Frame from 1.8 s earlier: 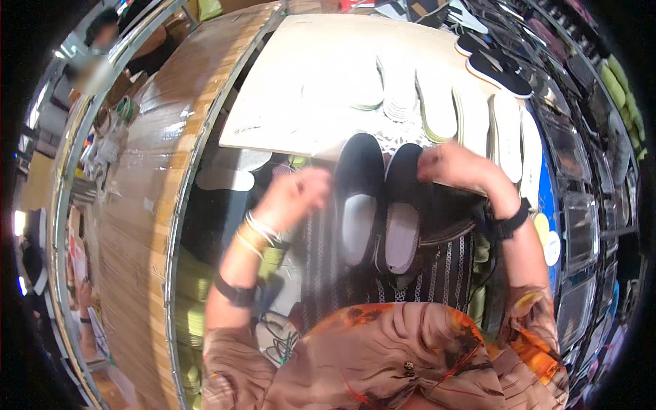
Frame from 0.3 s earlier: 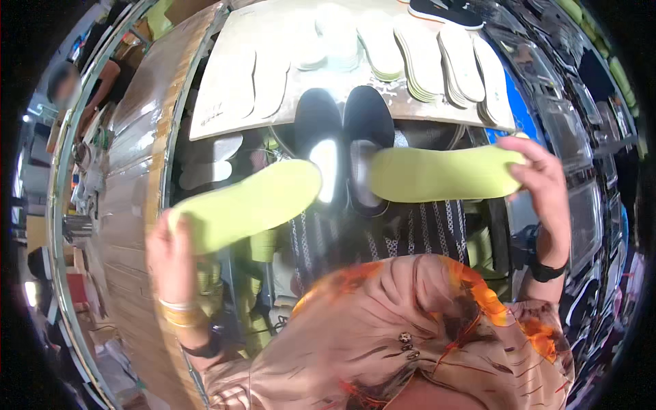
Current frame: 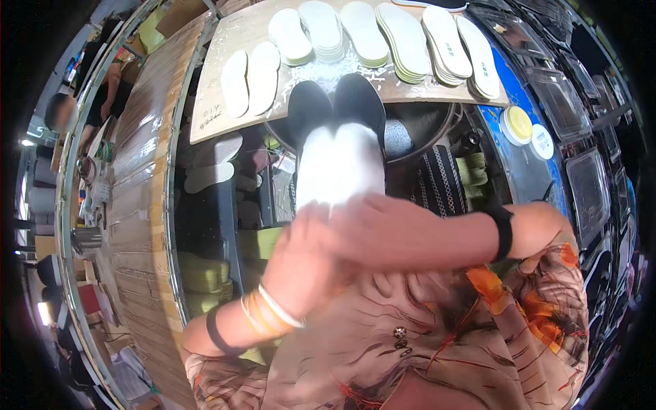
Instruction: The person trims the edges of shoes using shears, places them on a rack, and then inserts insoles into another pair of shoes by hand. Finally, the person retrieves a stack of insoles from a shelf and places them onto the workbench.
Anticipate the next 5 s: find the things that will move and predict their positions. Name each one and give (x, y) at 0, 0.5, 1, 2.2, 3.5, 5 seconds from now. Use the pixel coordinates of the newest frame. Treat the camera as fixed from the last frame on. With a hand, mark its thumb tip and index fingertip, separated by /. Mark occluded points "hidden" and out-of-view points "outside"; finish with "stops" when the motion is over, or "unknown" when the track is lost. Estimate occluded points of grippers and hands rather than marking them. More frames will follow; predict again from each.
pair of black slip-on shoes: (335, 118) (336, 123) (340, 136) hidden (151, 67) (151, 67)
white and green insole: (316, 174) (316, 140) (315, 156) hidden hidden hidden
white and green insole: (358, 169) (357, 134) (358, 141) hidden hidden hidden
pair of black shoes with orange soles: (430, 3) (430, 3) (430, 3) (430, 3) outside (301, 156)
black-handled shears: hidden hidden (536, 217) (536, 217) (536, 217) (464, 152)
left hand: (321, 243)/(325, 211) (314, 170)/(313, 163) (322, 185)/(323, 162) (237, 70)/(240, 72) (341, 142)/(342, 138) (285, 178)/(288, 163)
right hand: (357, 231)/(349, 219) (364, 174)/(364, 172) (361, 181)/(364, 179) (499, 134)/(498, 131) outside (459, 154)/(441, 132)

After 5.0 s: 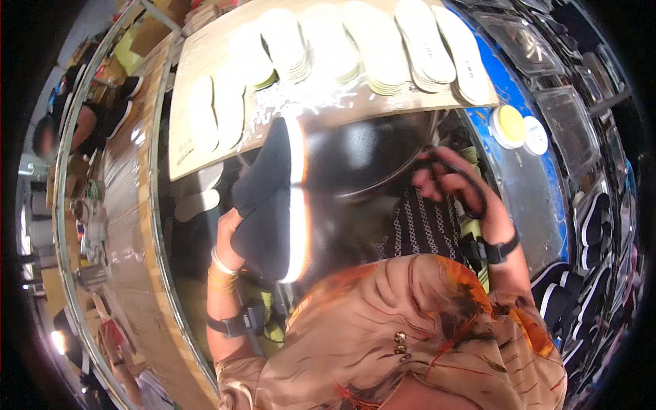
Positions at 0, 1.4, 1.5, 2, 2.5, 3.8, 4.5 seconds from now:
pair of black shoes with orange soles: (272, 200) (223, 201) (229, 191) (245, 185) (290, 162) (294, 152) (294, 152)
white and green insole: (203, 115) (203, 115) (203, 115) (203, 115) (203, 115) (160, 142) (284, 200)
white and green insole: (230, 108) (230, 108) (230, 108) (230, 108) (230, 108) (281, 38) (334, 185)
black-handled shears: (449, 174) (356, 197) (357, 197) (534, 183) hidden hidden (534, 214)
left hand: (261, 222)/(262, 205) (224, 236)/(233, 217) (234, 289)/(242, 271) (258, 251)/(267, 237) (273, 179)/(275, 169) (130, 184)/(140, 175) (290, 249)/(289, 224)
right hand: (441, 183)/(423, 153) (364, 220)/(358, 186) (361, 221)/(355, 185) (534, 175)/(536, 168) (503, 168)/(513, 154) (330, 0)/outside (341, 229)/(337, 222)

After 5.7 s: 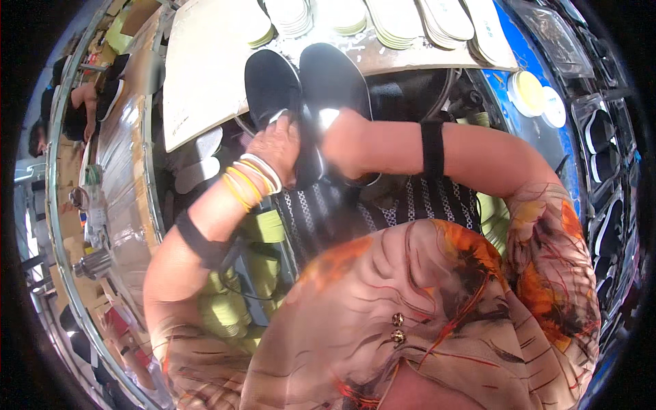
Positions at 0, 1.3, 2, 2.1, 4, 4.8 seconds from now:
pair of black shoes with orange soles: (308, 102) hidden hidden hidden hidden (112, 124)
left hand: (290, 170)/(295, 131) (215, 68)/(219, 69) (327, 135)/(326, 133) (327, 134)/(327, 132) (252, 159)/(246, 146) (319, 159)/(268, 145)
right hand: (352, 167)/(348, 157) (588, 161)/(585, 141) unknown

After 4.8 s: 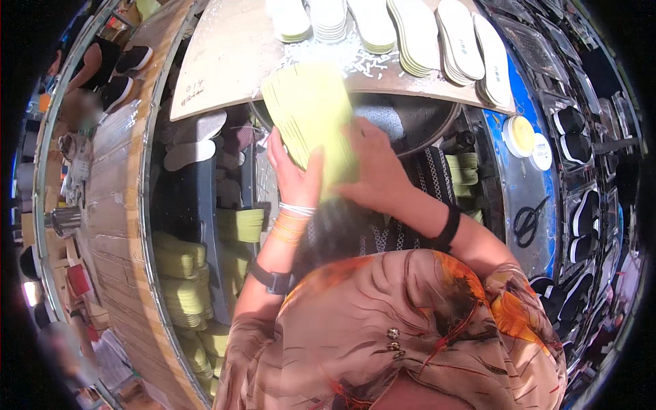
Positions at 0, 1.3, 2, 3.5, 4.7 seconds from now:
black-handled shears: (529, 221) (529, 221) (529, 221) (529, 221) (525, 205)
stack of white and green insoles: (323, 123) (245, 22) (248, 28) stops
stack of white and green insoles: (295, 118) (207, 121) (222, 106) (213, 43) (213, 43)
pair of black shoes with black soles: (572, 135) (572, 135) (572, 135) (556, 88) (309, 118)
left hand: (323, 154)/(278, 130) (185, 140)/(173, 130) (210, 145)/(210, 139) (237, 73)/(230, 62) (304, 126)/(280, 125)
right hand: (341, 183)/(347, 130) (257, 33)/(261, 34) (229, 128)/(233, 93) (550, 92)/(554, 84) (528, 210)/(532, 211)

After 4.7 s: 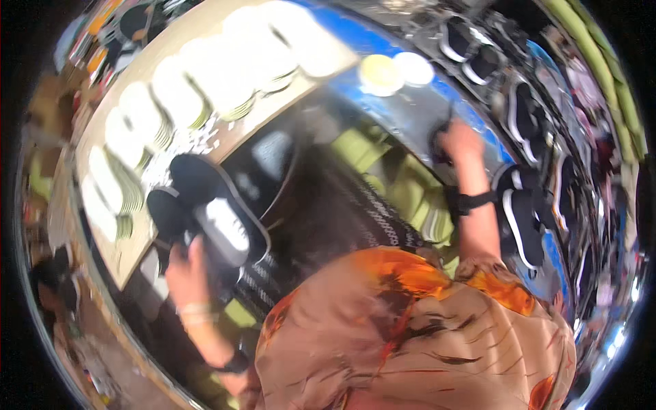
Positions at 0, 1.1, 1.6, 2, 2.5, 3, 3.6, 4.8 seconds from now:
black-handled shears: (445, 135) (283, 187) (295, 203) (262, 220) (254, 236) (257, 204) (244, 192) (492, 4)
pair of black shoes with black soles: (205, 215) (198, 278) (169, 276) (164, 273) (159, 269) (147, 353) hidden hidden
left hand: (203, 228)/(191, 235) (205, 297)/(202, 287) (186, 278)/(188, 266) (228, 311)/(226, 294) (202, 260)/(201, 245) (172, 374)/(160, 366) (188, 346)/(181, 339) (257, 209)/(256, 208)
right hand: (451, 137)/(457, 134) (289, 215)/(268, 182) (302, 229)/(281, 201) (275, 242)/(252, 215) (266, 254)/(239, 227) (263, 236)/(245, 207) (259, 215)/(257, 188) outside

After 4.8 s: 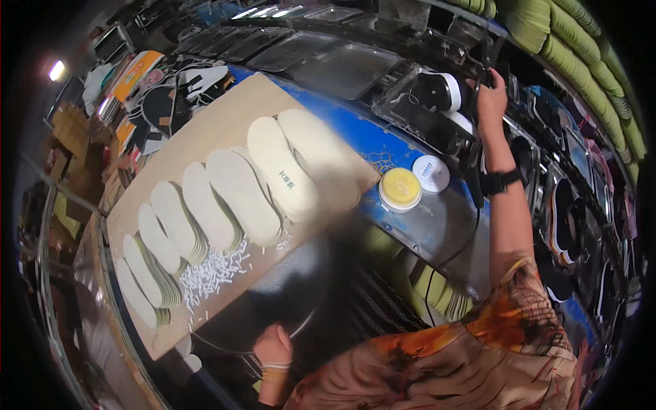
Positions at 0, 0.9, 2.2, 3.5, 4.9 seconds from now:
black-handled shears: (484, 80) (285, 317) (305, 339) (281, 364) (275, 350)
pair of black shoes with black soles: (443, 97) (267, 281) (254, 349) (227, 321) hidden
left hand: (280, 328)/(280, 326) (246, 340)/(239, 346) (233, 382)/(228, 375) (252, 360)/(253, 347) unknown
right hand: (469, 82)/(485, 68) (288, 335)/(270, 311) (323, 357)/(299, 332) (301, 376)/(275, 355) (284, 362)/(269, 339)

